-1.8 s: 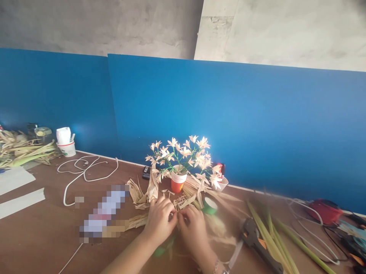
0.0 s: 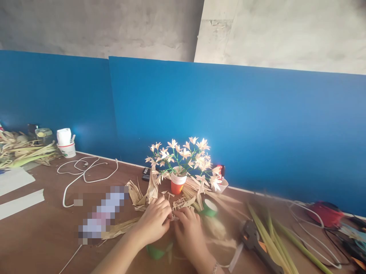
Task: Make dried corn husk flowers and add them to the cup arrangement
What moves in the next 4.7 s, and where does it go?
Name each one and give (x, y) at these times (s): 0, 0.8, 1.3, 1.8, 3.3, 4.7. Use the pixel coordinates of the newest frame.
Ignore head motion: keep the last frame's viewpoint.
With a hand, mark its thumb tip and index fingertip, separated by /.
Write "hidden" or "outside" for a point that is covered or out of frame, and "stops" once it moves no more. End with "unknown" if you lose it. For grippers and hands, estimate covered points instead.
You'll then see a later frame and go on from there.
left hand: (164, 218)/(169, 221) (167, 211)/(169, 216) (172, 215)/(171, 223) (175, 214)/(173, 222) (161, 206)/(166, 207) (194, 215)/(197, 221)
right hand: (181, 223)/(172, 216) (184, 216)/(181, 220) (184, 217)/(181, 222) (183, 218)/(180, 221) (209, 218)/(202, 221) (273, 216)/(277, 213)

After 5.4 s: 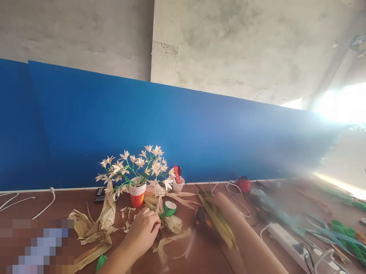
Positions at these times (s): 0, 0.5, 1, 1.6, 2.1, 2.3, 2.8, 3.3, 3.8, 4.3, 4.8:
bundle of pale green corn husks: (217, 219) hidden hidden (160, 197) (167, 196) (168, 195) (159, 200) stops
long narrow green husk leaf: hidden hidden hidden (192, 194) (199, 185) (208, 187) (170, 188) (158, 195) (155, 195) (151, 194) (172, 189)
left hand: (156, 223)/(159, 229) (155, 223)/(158, 230) (164, 210)/(166, 210) (153, 211)/(158, 200) (158, 203)/(163, 191) (160, 203)/(162, 189) (170, 196)/(172, 196) (163, 205)/(158, 211) (157, 206)/(158, 212) (140, 209)/(142, 216) (163, 203)/(167, 207)

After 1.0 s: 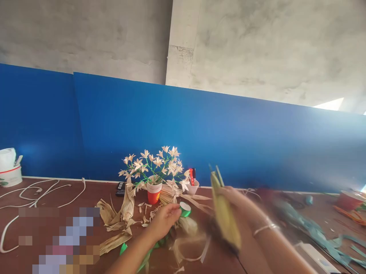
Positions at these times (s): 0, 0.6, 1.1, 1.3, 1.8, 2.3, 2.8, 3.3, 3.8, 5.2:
long narrow green husk leaf: hidden (208, 198) (215, 189) (226, 192) (186, 189) (175, 195) (172, 194) (168, 193) (187, 190) (176, 192)
left hand: (179, 211)/(181, 211) (167, 210)/(172, 200) (172, 203)/(176, 192) (174, 203)/(176, 189) (186, 197)/(187, 198) (180, 206)/(174, 211) (174, 206)/(174, 211) (159, 206)/(160, 214) (178, 203)/(182, 208) (154, 234)/(148, 237)

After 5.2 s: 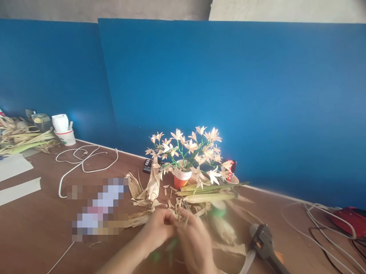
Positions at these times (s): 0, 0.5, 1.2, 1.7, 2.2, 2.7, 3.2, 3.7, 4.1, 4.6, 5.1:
thin corn husk strip: (177, 219) (185, 214) (179, 221) (178, 219) (178, 218) (179, 217) (179, 216) (180, 217) (179, 219) (181, 220) (177, 214)
left hand: (181, 228)/(174, 229) (176, 228)/(182, 235) (175, 220)/(181, 221) (178, 219)/(179, 217) (174, 215)/(177, 220) (172, 216)/(177, 219) (173, 215)/(177, 218) (173, 215)/(178, 218) (176, 216)/(179, 224) (178, 216)/(181, 221) (174, 209)/(176, 212)
right hand: (181, 231)/(173, 222) (179, 219)/(184, 232) (182, 225)/(178, 223) (179, 222)/(182, 227) (179, 220)/(181, 225) (178, 219)/(179, 221) (179, 220)/(181, 218) (183, 216)/(183, 219) (180, 218)/(182, 221) (181, 221)/(187, 223) (177, 219)/(179, 217)

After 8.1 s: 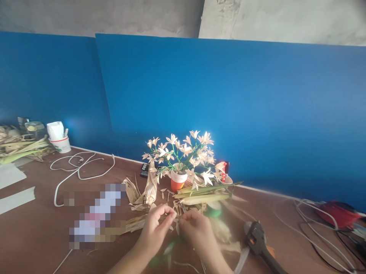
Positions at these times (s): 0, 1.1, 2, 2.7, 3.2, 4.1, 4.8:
thin corn husk strip: (177, 218) (180, 213) (184, 205) (181, 213) (182, 201) (181, 210) (180, 210)
left hand: (177, 214)/(177, 220) (184, 216)/(184, 205) (179, 211)/(183, 210) (180, 218)/(183, 223) (167, 201)/(168, 209) (179, 212)/(180, 219) (186, 219)/(188, 210)
right hand: (179, 219)/(181, 226) (184, 212)/(181, 218) (191, 205)/(187, 210) (187, 214)/(185, 220) (202, 199)/(200, 206) (193, 206)/(190, 213) (186, 211)/(183, 217)

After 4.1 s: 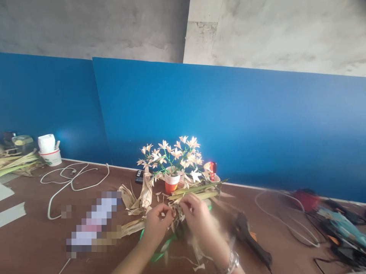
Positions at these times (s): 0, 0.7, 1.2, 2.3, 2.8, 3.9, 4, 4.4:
black hot glue gun: (249, 237) (249, 237) (249, 237) (249, 237) (249, 237) (258, 223) (248, 220) (199, 206)
left hand: (173, 210)/(174, 216) (179, 215)/(181, 207) (178, 210)/(179, 220) (181, 212)/(180, 216) (180, 210)/(180, 220) (179, 211)/(180, 216) stops
right hand: (185, 202)/(182, 209) (179, 207)/(177, 214) (178, 201)/(177, 207) (177, 204)/(181, 213) (177, 204)/(180, 212) (250, 231)/(249, 227) unknown

